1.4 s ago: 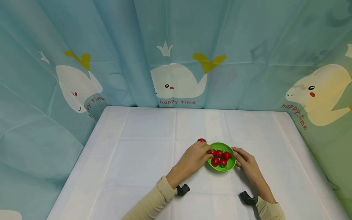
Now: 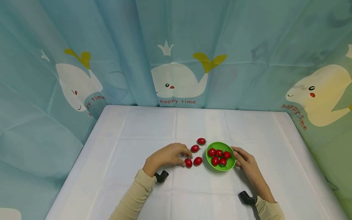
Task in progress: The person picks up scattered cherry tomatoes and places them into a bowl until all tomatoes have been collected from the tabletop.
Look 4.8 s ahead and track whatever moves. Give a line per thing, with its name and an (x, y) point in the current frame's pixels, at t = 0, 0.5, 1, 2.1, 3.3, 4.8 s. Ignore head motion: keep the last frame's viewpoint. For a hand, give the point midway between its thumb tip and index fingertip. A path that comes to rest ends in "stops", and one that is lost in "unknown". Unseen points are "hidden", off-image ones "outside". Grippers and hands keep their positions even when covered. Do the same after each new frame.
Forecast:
red cherry tomato: (188, 163) (188, 163) (193, 161) (215, 159) (221, 166) (220, 165)
left hand: (189, 163) (190, 165) (193, 165) (215, 162) (219, 166) (206, 164)

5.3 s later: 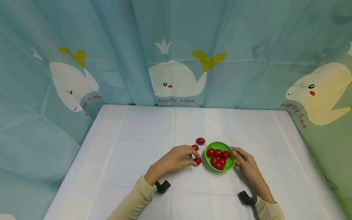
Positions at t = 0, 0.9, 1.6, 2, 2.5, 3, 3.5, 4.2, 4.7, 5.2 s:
red cherry tomato: (197, 161) (197, 162) (199, 162) (199, 160) (200, 160) (209, 158) (219, 156) stops
left hand: (198, 163) (199, 166) (200, 165) (201, 163) (202, 163) (210, 161) (221, 158) (223, 160) (221, 158) (220, 157)

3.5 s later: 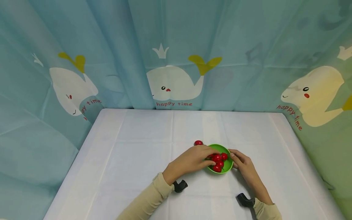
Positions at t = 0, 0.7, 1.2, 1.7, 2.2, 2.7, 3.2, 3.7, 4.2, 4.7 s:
left hand: (218, 159) (221, 161) (219, 160) (217, 159) (218, 159) (208, 153) (201, 151) (196, 153) (195, 154) (200, 152)

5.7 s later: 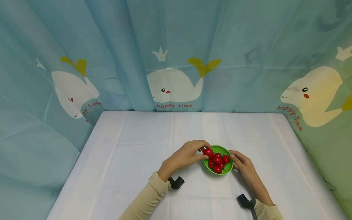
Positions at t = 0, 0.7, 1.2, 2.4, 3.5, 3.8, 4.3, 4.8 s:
red cherry tomato: (207, 152) (218, 153) (219, 153) (218, 150) stops
red cherry tomato: (199, 145) (199, 145) (199, 145) hidden (199, 145) (199, 145) (203, 143) (207, 147)
left hand: (210, 155) (220, 155) (221, 154) (214, 148) (201, 146) (202, 146) (205, 145) (208, 150)

